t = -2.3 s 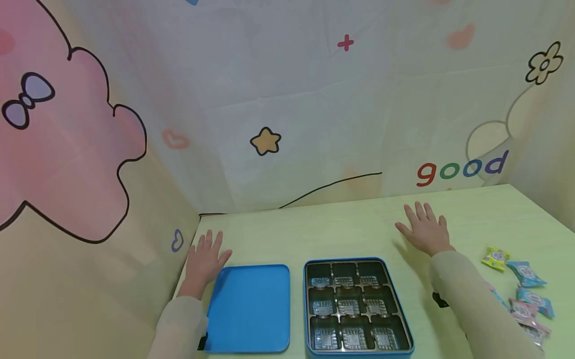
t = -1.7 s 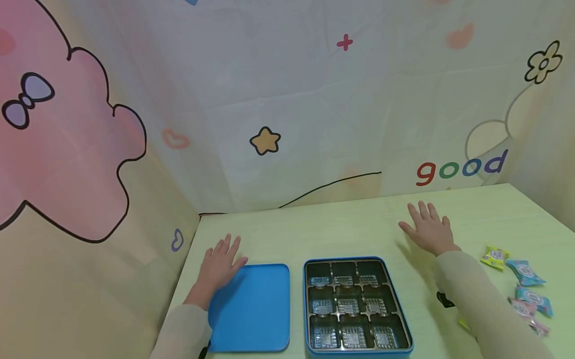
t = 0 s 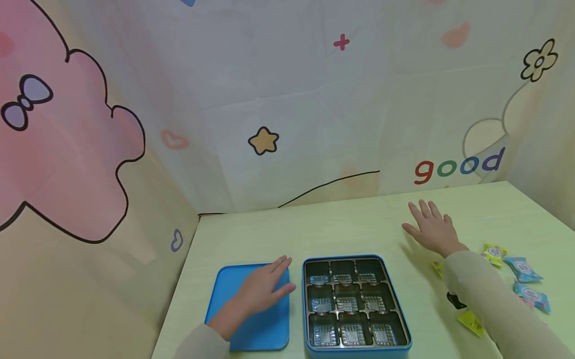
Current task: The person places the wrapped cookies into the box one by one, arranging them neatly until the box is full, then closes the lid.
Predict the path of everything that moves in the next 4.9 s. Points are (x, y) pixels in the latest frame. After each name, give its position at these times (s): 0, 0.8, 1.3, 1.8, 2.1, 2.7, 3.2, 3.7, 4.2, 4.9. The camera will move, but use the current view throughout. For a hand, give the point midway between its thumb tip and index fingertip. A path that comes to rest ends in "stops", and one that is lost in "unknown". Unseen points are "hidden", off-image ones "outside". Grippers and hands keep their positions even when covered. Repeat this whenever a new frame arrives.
left hand: (296, 265) (306, 271) stops
right hand: (401, 212) (400, 216) (399, 219) (401, 222) (403, 226) (411, 237) (421, 247) (428, 253) (433, 259) (434, 261)

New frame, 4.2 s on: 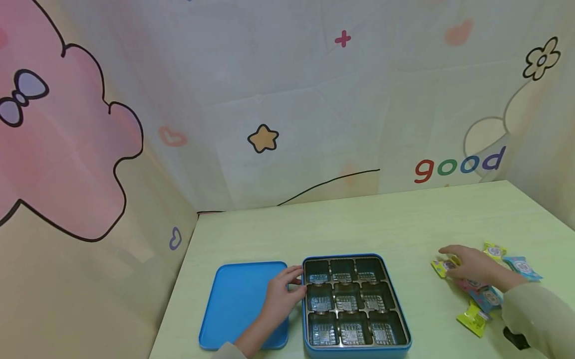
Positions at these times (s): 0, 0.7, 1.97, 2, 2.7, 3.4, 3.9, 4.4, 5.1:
yellow wrapped cookie: (444, 266) (445, 265) (443, 263) (443, 263) (440, 260) (432, 253) (421, 251) (408, 249) (394, 254)
right hand: (433, 258) (434, 261) (436, 261) (436, 261) (434, 258) (425, 251) (415, 248) (404, 247) (391, 251)

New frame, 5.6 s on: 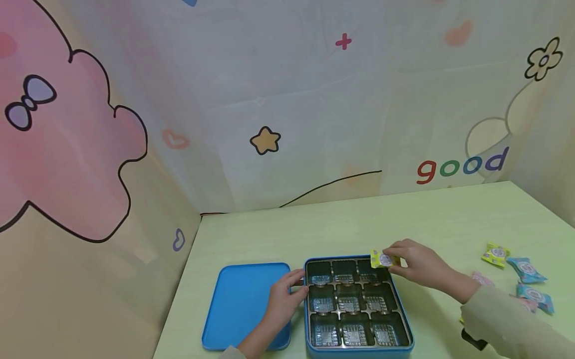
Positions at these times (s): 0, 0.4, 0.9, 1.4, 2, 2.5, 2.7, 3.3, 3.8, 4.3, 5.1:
yellow wrapped cookie: (384, 260) (377, 262) (372, 267) (371, 269) (371, 275) stops
right hand: (382, 257) (377, 258) (373, 263) (372, 264) (370, 264) (370, 264) (372, 264) (385, 259) (395, 259) (405, 265) (422, 268)

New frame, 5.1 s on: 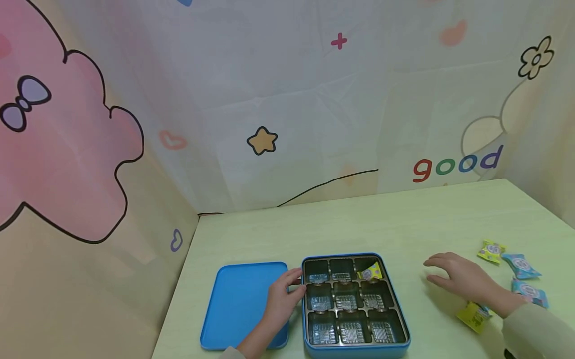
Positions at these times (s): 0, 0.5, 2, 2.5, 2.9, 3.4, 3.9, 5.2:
yellow wrapped cookie: (491, 251) (491, 251) (491, 251) (491, 251) (487, 248) (477, 250) (475, 250) (465, 245)
right hand: (418, 266) (427, 260) (455, 249) (461, 248) (464, 250) (459, 250) (465, 250) (459, 244)

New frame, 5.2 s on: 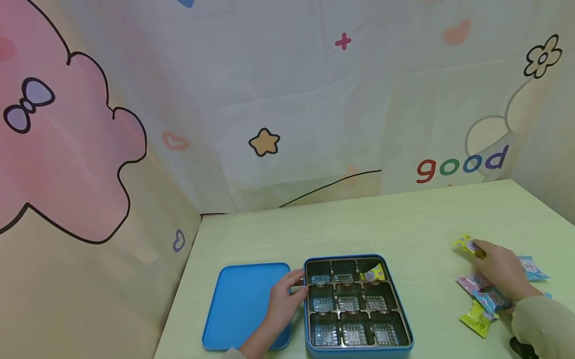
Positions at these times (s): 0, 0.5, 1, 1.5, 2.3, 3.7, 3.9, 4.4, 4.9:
yellow wrapped cookie: (470, 246) (461, 243) (448, 241) (438, 239) (418, 241) (391, 249) (387, 250) (376, 254) (366, 258)
right hand: (464, 246) (455, 243) (443, 240) (434, 239) (417, 241) (390, 249) (387, 250) (378, 253) (369, 256)

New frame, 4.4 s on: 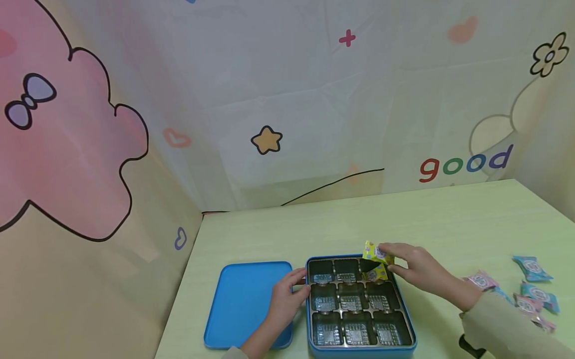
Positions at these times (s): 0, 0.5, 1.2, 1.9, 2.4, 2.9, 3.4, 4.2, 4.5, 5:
yellow wrapped cookie: (378, 253) (368, 257) (358, 261) (350, 265) (349, 267) (348, 271) stops
right hand: (380, 252) (372, 256) (361, 258) (354, 262) (353, 263) (351, 264) (350, 266) (357, 263) (362, 262) (371, 261)

